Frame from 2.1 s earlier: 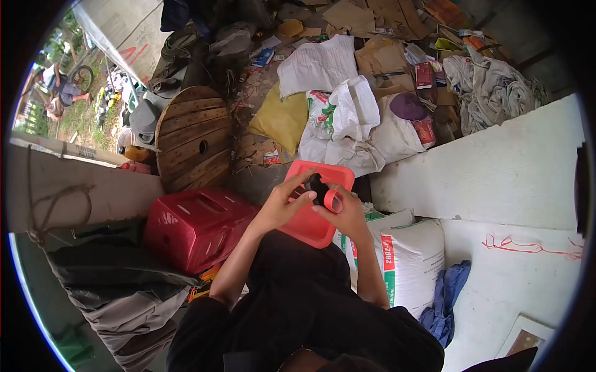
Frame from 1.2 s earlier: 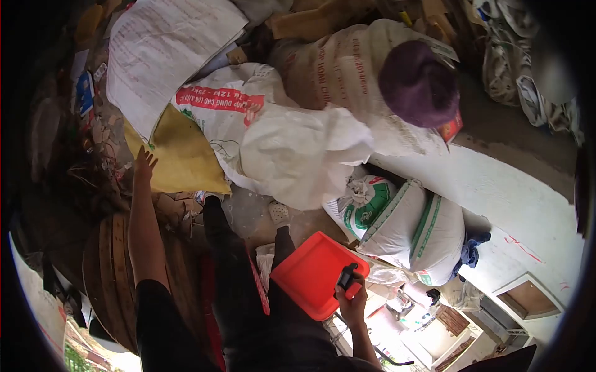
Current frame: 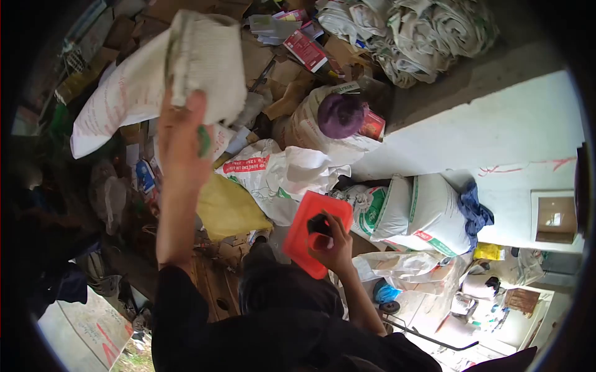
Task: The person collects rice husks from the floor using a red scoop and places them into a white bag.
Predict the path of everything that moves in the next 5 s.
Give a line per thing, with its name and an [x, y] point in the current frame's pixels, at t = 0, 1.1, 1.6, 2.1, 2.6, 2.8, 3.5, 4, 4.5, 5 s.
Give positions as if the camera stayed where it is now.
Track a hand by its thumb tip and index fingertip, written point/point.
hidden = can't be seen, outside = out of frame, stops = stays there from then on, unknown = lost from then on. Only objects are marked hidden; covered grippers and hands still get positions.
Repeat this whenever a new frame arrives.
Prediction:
red plastic scoop: [312, 231] [355, 242] [423, 297] [433, 341] [437, 350] [440, 349] [458, 334] [464, 328] [470, 319] [472, 330]
small black device: [318, 224] hidden hidden hidden [440, 344] [443, 348] [455, 343] [462, 335] [466, 328] [470, 341]
white woven sack with red 511NF print: [168, 84] [324, 197] [391, 234] [428, 284] [436, 301] [444, 298] [467, 285] [478, 282] [482, 275] [501, 282]
left hand: [188, 94]/[179, 72] [259, 260]/[277, 199] [389, 263]/[398, 260] [430, 309]/[449, 304] [463, 312]/[466, 311] [472, 302]/[475, 301] [495, 295]/[494, 289] [501, 297]/[499, 291] [506, 288]/[504, 283] [514, 299]/[516, 292]
right hand: [313, 244]/[329, 210] [315, 264]/[326, 245] [397, 315]/[414, 301] [422, 343]/[435, 335] [433, 345]/[441, 348] [441, 346]/[443, 352] [457, 339]/[454, 344] [464, 331]/[460, 335] [469, 323]/[465, 328] [471, 338]/[469, 342]

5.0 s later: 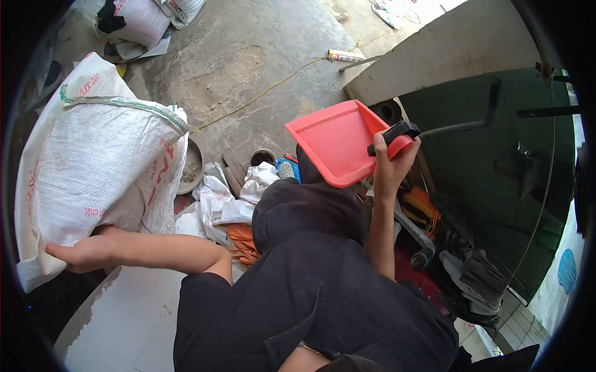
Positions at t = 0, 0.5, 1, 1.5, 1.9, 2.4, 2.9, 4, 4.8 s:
red plastic scoop: [340, 142] [338, 31] outside [151, 7] [149, 8] [115, 36] [104, 56] [68, 164] [72, 242]
small black device: [396, 135] [391, 19] outside outside outside [112, 17] [100, 39] [60, 152] [64, 234]
white woven sack with red 511NF print: [98, 163] [107, 59] [85, 75] [79, 104] [88, 94] [89, 105] [82, 121] [71, 220] [84, 280]
right hand: [379, 135]/[399, 131] [379, 15]/[394, 17] outside outside outside [112, 20]/[109, 19] [99, 42]/[99, 39] [61, 156]/[60, 152] [66, 237]/[64, 233]

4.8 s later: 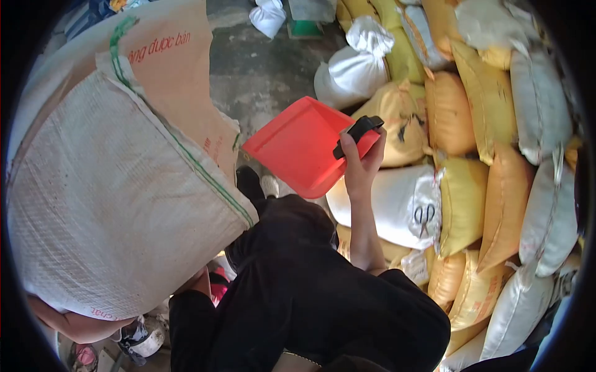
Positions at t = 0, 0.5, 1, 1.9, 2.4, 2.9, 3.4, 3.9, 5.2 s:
red plastic scoop: [303, 147] outside outside outside outside hidden hidden hidden hidden
small black device: [359, 133] outside outside outside outside hidden hidden hidden hidden
white woven sack with red 511NF print: [126, 177] outside hidden hidden hidden outside hidden hidden hidden
right hand: [344, 135]/[362, 127] outside outside outside outside unknown

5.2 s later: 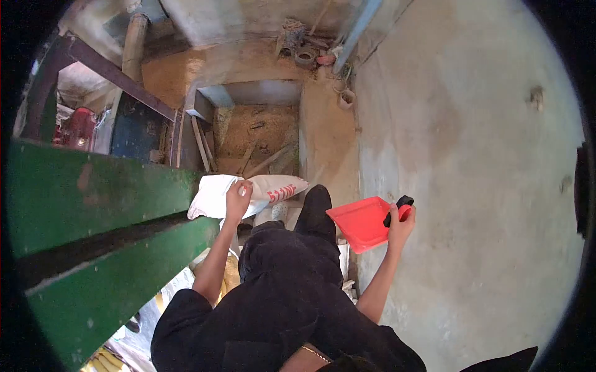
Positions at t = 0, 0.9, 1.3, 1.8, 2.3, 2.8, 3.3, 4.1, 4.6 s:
red plastic scoop: [363, 223] [344, 56] [329, 25] [304, 21] [306, 23] [317, 5] [302, 25] [317, 36] [291, 35]
small black device: [400, 207] [362, 12] outside outside outside outside [321, 5] [334, 14] [301, 3]
white woven sack with red 511NF print: [253, 193] [283, 132] [280, 103] [265, 106] [271, 91] [249, 90] [245, 111] [265, 137] [251, 96]
left hand: [248, 185]/[248, 184] [260, 114]/[265, 115] [261, 78]/[265, 81] [258, 88]/[258, 92] [267, 50]/[261, 59] [270, 50]/[263, 53] [253, 92]/[245, 97] [272, 111]/[260, 116] [256, 62]/[244, 63]
right hand: [394, 204]/[400, 209] [357, 15]/[360, 16] outside outside outside outside [318, 2]/[321, 4] [330, 13]/[336, 12] [295, 6]/[303, 4]

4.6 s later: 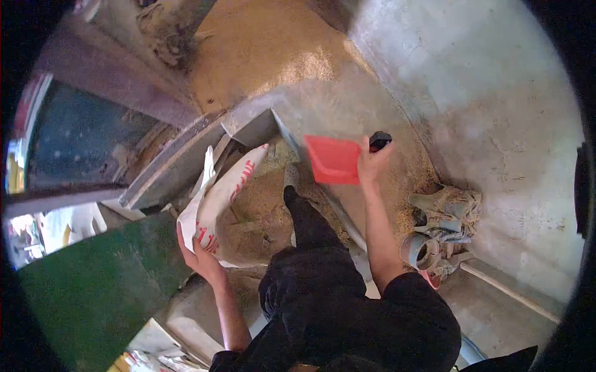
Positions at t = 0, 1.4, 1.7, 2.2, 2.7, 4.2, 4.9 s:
red plastic scoop: [335, 160] [336, 117] stops
small black device: [378, 141] [370, 185] stops
white woven sack with red 511NF print: [223, 205] [287, 31] [275, 58] stops
left hand: [193, 238]/[180, 225] [248, 16]/[228, 6] [222, 227]/[223, 216] [222, 226]/[219, 209] [206, 226]/[209, 205] [249, 168]/[241, 176] [252, 70]/[247, 75]
right hand: [364, 139]/[383, 140] [331, 211]/[328, 212] [336, 216]/[332, 213] [307, 225]/[303, 206] [293, 229]/[281, 190] [333, 151]/[345, 146] [355, 126]/[359, 126]

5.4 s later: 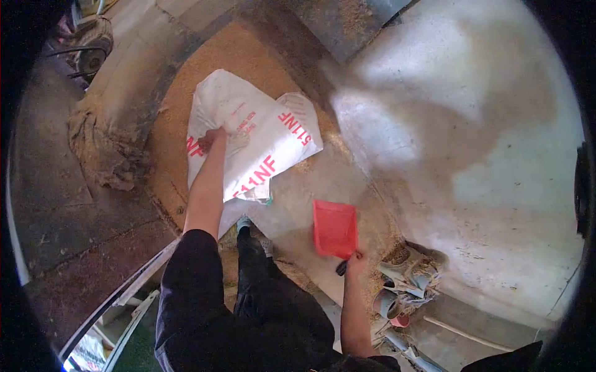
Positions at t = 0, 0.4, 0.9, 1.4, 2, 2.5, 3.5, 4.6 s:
white woven sack with red 511NF print: [250, 138] [249, 140] [176, 311] outside [220, 354] [222, 340] stops
left hand: [223, 124]/[208, 136] [201, 175]/[200, 177] outside outside outside outside [226, 356]/[221, 352] [229, 353]/[224, 350]
right hand: [354, 251]/[356, 250] [357, 249]/[376, 249] [307, 254]/[375, 217] [184, 361]/[166, 329] [229, 369]/[227, 365] [249, 338]/[249, 334] outside outside

